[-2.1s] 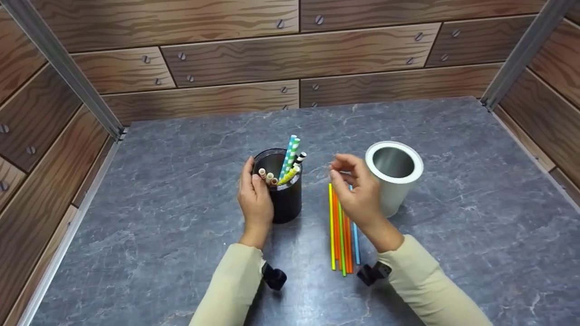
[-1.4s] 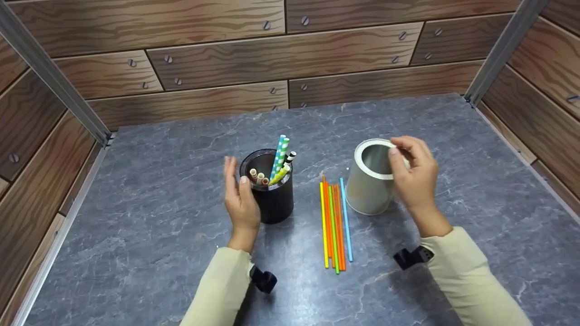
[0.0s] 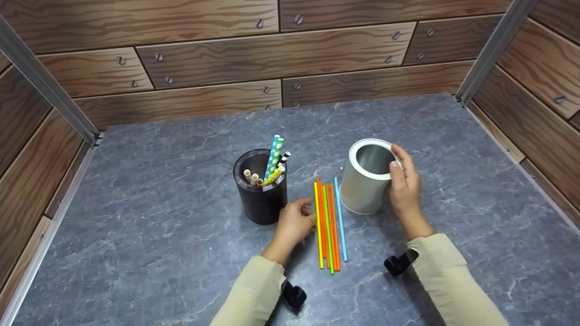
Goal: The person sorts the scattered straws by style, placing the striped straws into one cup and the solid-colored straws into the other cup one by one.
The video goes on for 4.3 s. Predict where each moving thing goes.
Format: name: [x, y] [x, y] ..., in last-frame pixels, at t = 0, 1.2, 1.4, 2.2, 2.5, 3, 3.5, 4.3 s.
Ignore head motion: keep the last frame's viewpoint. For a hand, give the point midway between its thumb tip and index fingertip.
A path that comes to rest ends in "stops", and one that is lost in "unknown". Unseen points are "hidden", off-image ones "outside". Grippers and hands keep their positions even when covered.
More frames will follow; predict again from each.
yellow straw: [318, 225] [320, 222] [319, 222] [323, 213] [326, 204] [334, 176] [345, 144] [353, 126]
left hand: [321, 213] [330, 212] [331, 211] [331, 202] [333, 196] [342, 170] [351, 143] [361, 130]

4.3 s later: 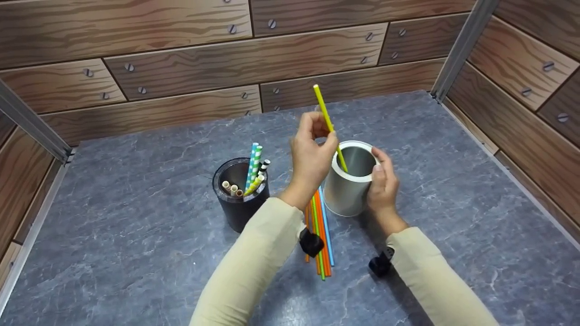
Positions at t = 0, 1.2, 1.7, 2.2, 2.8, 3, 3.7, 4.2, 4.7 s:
yellow straw: [331, 129] [349, 154] [338, 155] stops
left hand: [339, 134] [357, 161] [345, 157] [332, 165] [315, 194] [314, 201] [320, 212] stops

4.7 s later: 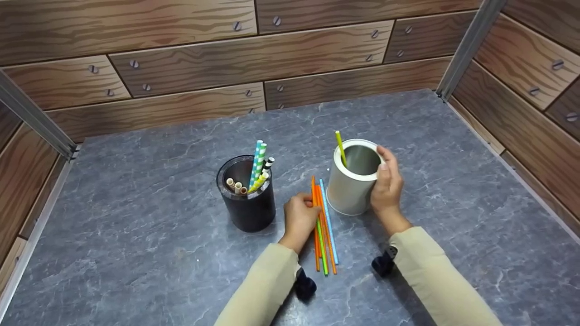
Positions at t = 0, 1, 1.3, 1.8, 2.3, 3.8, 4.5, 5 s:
orange straw: [315, 225] [315, 220] [316, 216] [317, 198] [314, 178] [321, 132] [337, 144] [343, 159]
left hand: [325, 207] [323, 200] [324, 196] [323, 179] [321, 161] [325, 126] [346, 148] [350, 157]

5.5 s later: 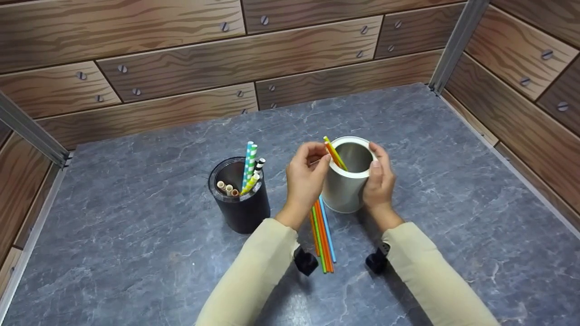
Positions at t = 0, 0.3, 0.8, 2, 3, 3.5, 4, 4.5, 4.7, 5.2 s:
green straw: [318, 230] [318, 230] [318, 230] [327, 225] [324, 225] [316, 225] [312, 221] [309, 216] [309, 211] [310, 191]
left hand: [335, 158] [326, 167] [318, 186] [326, 200] [324, 203] [324, 201] [319, 199] [315, 191] [315, 187] [314, 172]

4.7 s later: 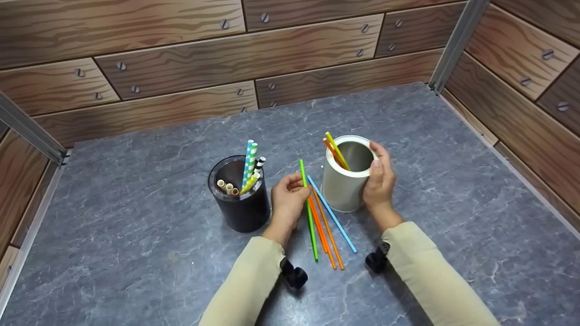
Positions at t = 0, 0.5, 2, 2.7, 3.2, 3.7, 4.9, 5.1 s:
green straw: [309, 210] [310, 190] [310, 146] [330, 160] [345, 163] stops
left hand: [315, 186] [314, 171] [307, 146] [325, 161] [332, 166] [327, 172] [320, 196] [320, 199]

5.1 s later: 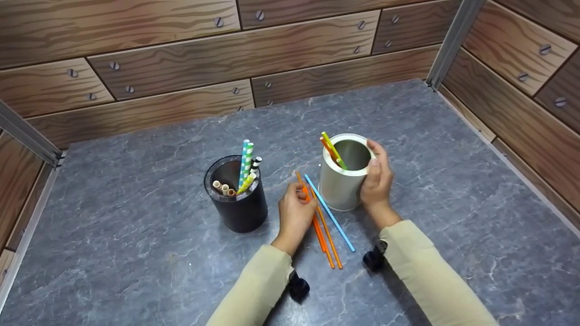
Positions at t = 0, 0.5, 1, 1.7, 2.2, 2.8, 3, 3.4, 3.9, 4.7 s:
orange straw: [319, 226] [320, 227] [323, 226] [312, 227] [308, 224] [307, 218] [309, 214] [311, 206] [309, 187] [302, 160]
left hand: [317, 198] [318, 201] [320, 203] [317, 205] [317, 201] [312, 195] [313, 191] [315, 182] [309, 168] [299, 148]

